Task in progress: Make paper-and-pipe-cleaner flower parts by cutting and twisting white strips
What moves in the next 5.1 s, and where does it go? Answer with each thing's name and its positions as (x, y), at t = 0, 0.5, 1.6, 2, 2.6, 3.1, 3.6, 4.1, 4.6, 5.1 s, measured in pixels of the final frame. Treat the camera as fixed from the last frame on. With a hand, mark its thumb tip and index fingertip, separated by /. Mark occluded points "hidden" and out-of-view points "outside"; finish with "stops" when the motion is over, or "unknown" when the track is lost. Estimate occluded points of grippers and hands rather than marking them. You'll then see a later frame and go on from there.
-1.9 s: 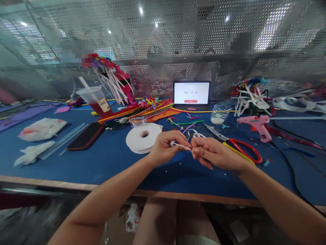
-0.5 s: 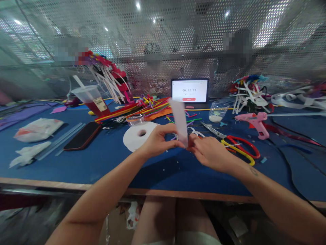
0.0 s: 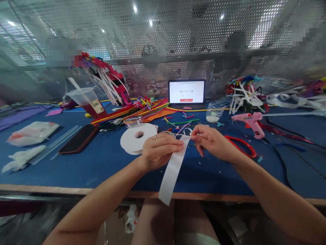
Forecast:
white ribbon strip wrapped on a pipe cleaner: (177, 158) (178, 148) (179, 143) (180, 142) (179, 142) (176, 142) (178, 137) (180, 139) stops
left hand: (179, 149)/(186, 152) (174, 151)/(182, 152) (184, 145)/(182, 143) (185, 144)/(179, 148) (183, 145)/(183, 146) (179, 137)/(178, 140) (182, 139)/(181, 141) (180, 142)/(182, 140) (180, 141)/(180, 143) (182, 143)/(180, 148)
right hand: (190, 137)/(193, 140) (192, 137)/(194, 141) (185, 139)/(187, 145) (185, 140)/(189, 145) (184, 142)/(189, 149) (187, 142)/(181, 138) (189, 138)/(184, 137) (184, 141)/(185, 148) (185, 141)/(184, 149) (184, 137)/(188, 148)

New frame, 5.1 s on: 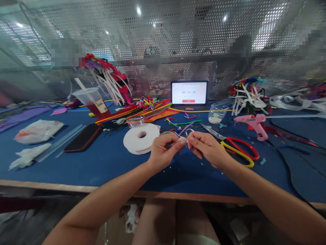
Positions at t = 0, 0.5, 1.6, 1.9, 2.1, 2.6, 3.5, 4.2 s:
white ribbon strip wrapped on a pipe cleaner: (183, 140) (180, 145) (179, 141) (180, 143) (181, 142) (184, 143) (182, 126) (176, 128)
left hand: (185, 143)/(182, 148) (183, 139)/(181, 140) (183, 136)/(178, 139) (185, 137)/(181, 140) (187, 139)/(182, 140) (184, 141)/(182, 142) (178, 151)/(181, 152) (144, 122)/(151, 121)
right hand: (187, 137)/(191, 148) (185, 137)/(190, 149) (185, 139)/(184, 136) (188, 137)/(188, 140) (190, 138)/(191, 142) (187, 141)/(189, 148) (191, 149)/(190, 151) (199, 135)/(199, 138)

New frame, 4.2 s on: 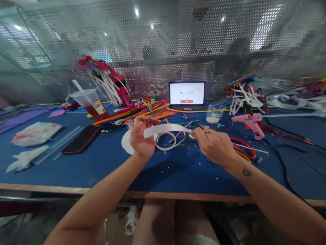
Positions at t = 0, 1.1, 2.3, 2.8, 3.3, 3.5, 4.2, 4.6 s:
white ribbon strip wrapped on a pipe cleaner: (173, 128) (182, 141) (183, 141) (183, 146) (173, 136) (176, 132) (181, 144) (184, 139)
left hand: (142, 122)/(148, 122) (182, 141)/(182, 140) (184, 144)/(182, 143) (183, 147)/(183, 147) (175, 149)/(182, 152) (167, 133)/(166, 123) (177, 152)/(186, 155) (176, 147)/(180, 152)
right hand: (197, 135)/(196, 138) (186, 139)/(187, 143) (186, 143)/(189, 147) (185, 144)/(190, 154) (182, 154)/(181, 157) (186, 147)/(185, 149) (189, 135)/(190, 141) (190, 137)/(192, 147)

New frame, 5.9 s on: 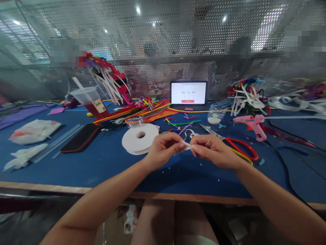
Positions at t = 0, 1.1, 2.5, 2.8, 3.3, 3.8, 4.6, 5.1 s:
white ribbon strip wrapped on a pipe cleaner: (186, 145) (183, 144) (185, 132) (176, 156) (183, 150) (182, 144) (183, 148) (172, 136)
left hand: (186, 146)/(184, 146) (182, 146)/(186, 145) (183, 145)/(182, 138) (178, 146)/(182, 152) (172, 152)/(186, 158) (185, 144)/(182, 144) (183, 147)/(184, 149) (175, 133)/(173, 133)
right hand: (192, 148)/(197, 158) (187, 144)/(188, 149) (182, 154)/(184, 156) (186, 145)/(189, 150) (188, 143)/(193, 148) (189, 145)/(190, 148) (185, 147)/(191, 160) (197, 133)/(194, 136)

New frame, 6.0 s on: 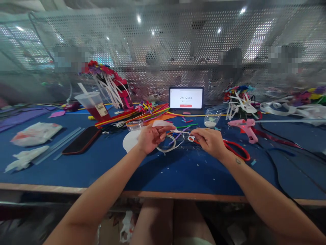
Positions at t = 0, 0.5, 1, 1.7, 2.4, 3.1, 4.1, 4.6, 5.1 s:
white ribbon strip wrapped on a pipe cleaner: (172, 129) (177, 133) (168, 132) (180, 139) (176, 144) (184, 139) (178, 142) (179, 138) (182, 142)
left hand: (157, 122)/(172, 126) (177, 140)/(175, 129) (166, 128)/(164, 132) (175, 136)/(175, 138) (179, 141)/(174, 150) (184, 143)/(188, 142) (181, 140)/(180, 147) (150, 118)/(158, 106) (184, 146)/(185, 154)
right hand: (195, 135)/(189, 135) (198, 131)/(193, 131) (196, 136)/(191, 137) (193, 138)/(188, 138) (185, 143)/(184, 145) (192, 138)/(188, 139) (190, 141)/(182, 141) (186, 144)/(180, 140) (189, 140)/(186, 134)

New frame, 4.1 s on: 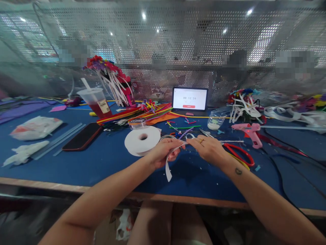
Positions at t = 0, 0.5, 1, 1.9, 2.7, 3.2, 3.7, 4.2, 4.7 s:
white ribbon strip wrapped on a pipe cleaner: (182, 144) (184, 140) (187, 144) (179, 156) (185, 144) (182, 151) (184, 148) (186, 148) (184, 145)
left hand: (186, 143)/(185, 149) (156, 118)/(164, 106) (189, 148)/(190, 157) (187, 148)/(186, 160) (185, 151)/(191, 139) (189, 147)/(187, 155) (190, 146)/(189, 154) (190, 148)/(193, 153) (188, 145)/(187, 149)
right hand: (194, 144)/(186, 143) (191, 146)/(185, 142) (195, 143)/(191, 136) (193, 141)/(187, 137) (193, 146)/(189, 140) (194, 144)/(186, 140) (193, 141)/(191, 139) (197, 139)/(196, 140) (194, 140)/(191, 141)

